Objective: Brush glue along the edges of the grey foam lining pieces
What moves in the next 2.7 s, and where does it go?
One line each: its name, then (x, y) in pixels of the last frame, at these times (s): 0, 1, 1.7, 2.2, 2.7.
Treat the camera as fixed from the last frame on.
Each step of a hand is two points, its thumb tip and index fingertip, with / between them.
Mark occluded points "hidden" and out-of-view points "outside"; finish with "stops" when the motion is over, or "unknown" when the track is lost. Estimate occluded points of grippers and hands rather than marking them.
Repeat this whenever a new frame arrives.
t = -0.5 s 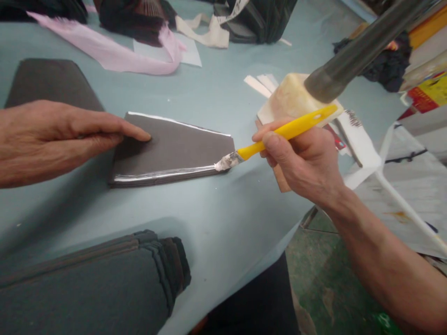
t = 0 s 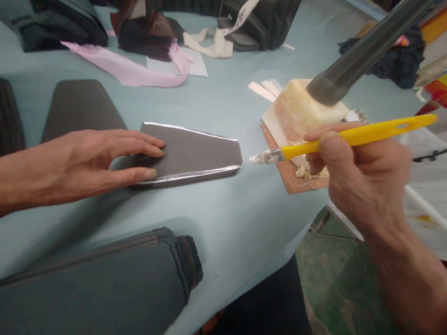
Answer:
yellow-handled glue brush: (335, 139) (303, 182) (285, 180) (292, 172) (294, 173)
left hand: (151, 177)/(157, 156) (155, 185)/(161, 158) (152, 183)/(164, 160) (152, 179)/(164, 161) (141, 175)/(158, 155)
right hand: (322, 132)/(302, 142) (288, 173)/(285, 177) (268, 172)/(267, 177) (291, 162)/(288, 165) (291, 165)/(288, 167)

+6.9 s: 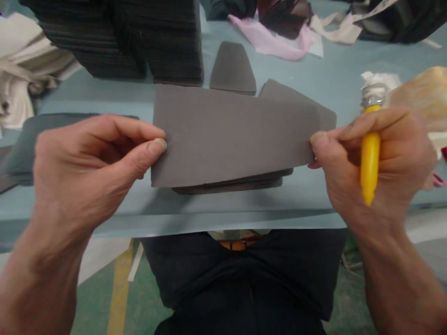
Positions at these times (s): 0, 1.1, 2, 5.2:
yellow-handled glue brush: (372, 140) (340, 146) (334, 147) (323, 146)
grey foam lining piece: (237, 133) (240, 144) (241, 143) (216, 148)
left hand: (162, 136)/(150, 133) (179, 151)/(176, 149) (181, 158)/(180, 158) unknown
right hand: (308, 138)/(334, 139) (291, 153)/(314, 148) (290, 153)/(314, 150) (288, 154)/(305, 148)

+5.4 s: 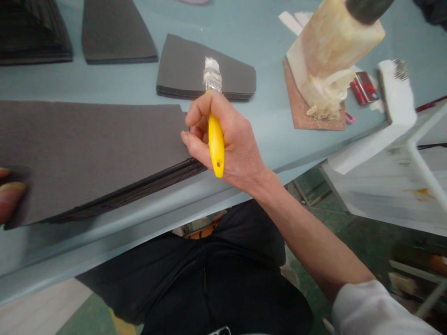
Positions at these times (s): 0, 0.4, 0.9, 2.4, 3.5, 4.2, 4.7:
yellow-handled glue brush: (214, 121) (214, 121) (218, 116) (193, 135) (150, 147) stops
grey foam lining piece: (94, 156) (92, 157) (119, 161) stops
right hand: (181, 141)/(194, 129) (182, 141)/(194, 132) (193, 141)/(184, 135) (180, 140)/(173, 153) (134, 159)/(127, 156) (127, 158)/(125, 154) (131, 157)/(126, 154)

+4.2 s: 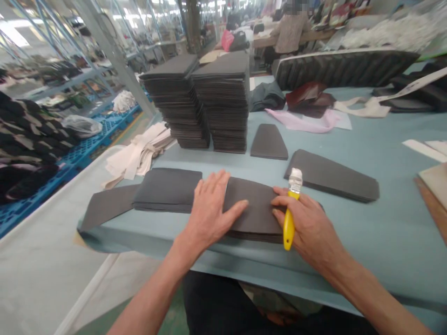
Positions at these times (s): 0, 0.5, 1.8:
yellow-handled glue brush: (291, 208) (290, 208) (280, 206)
left hand: (240, 202)/(227, 176) (193, 191)/(186, 187) (176, 190)/(174, 188)

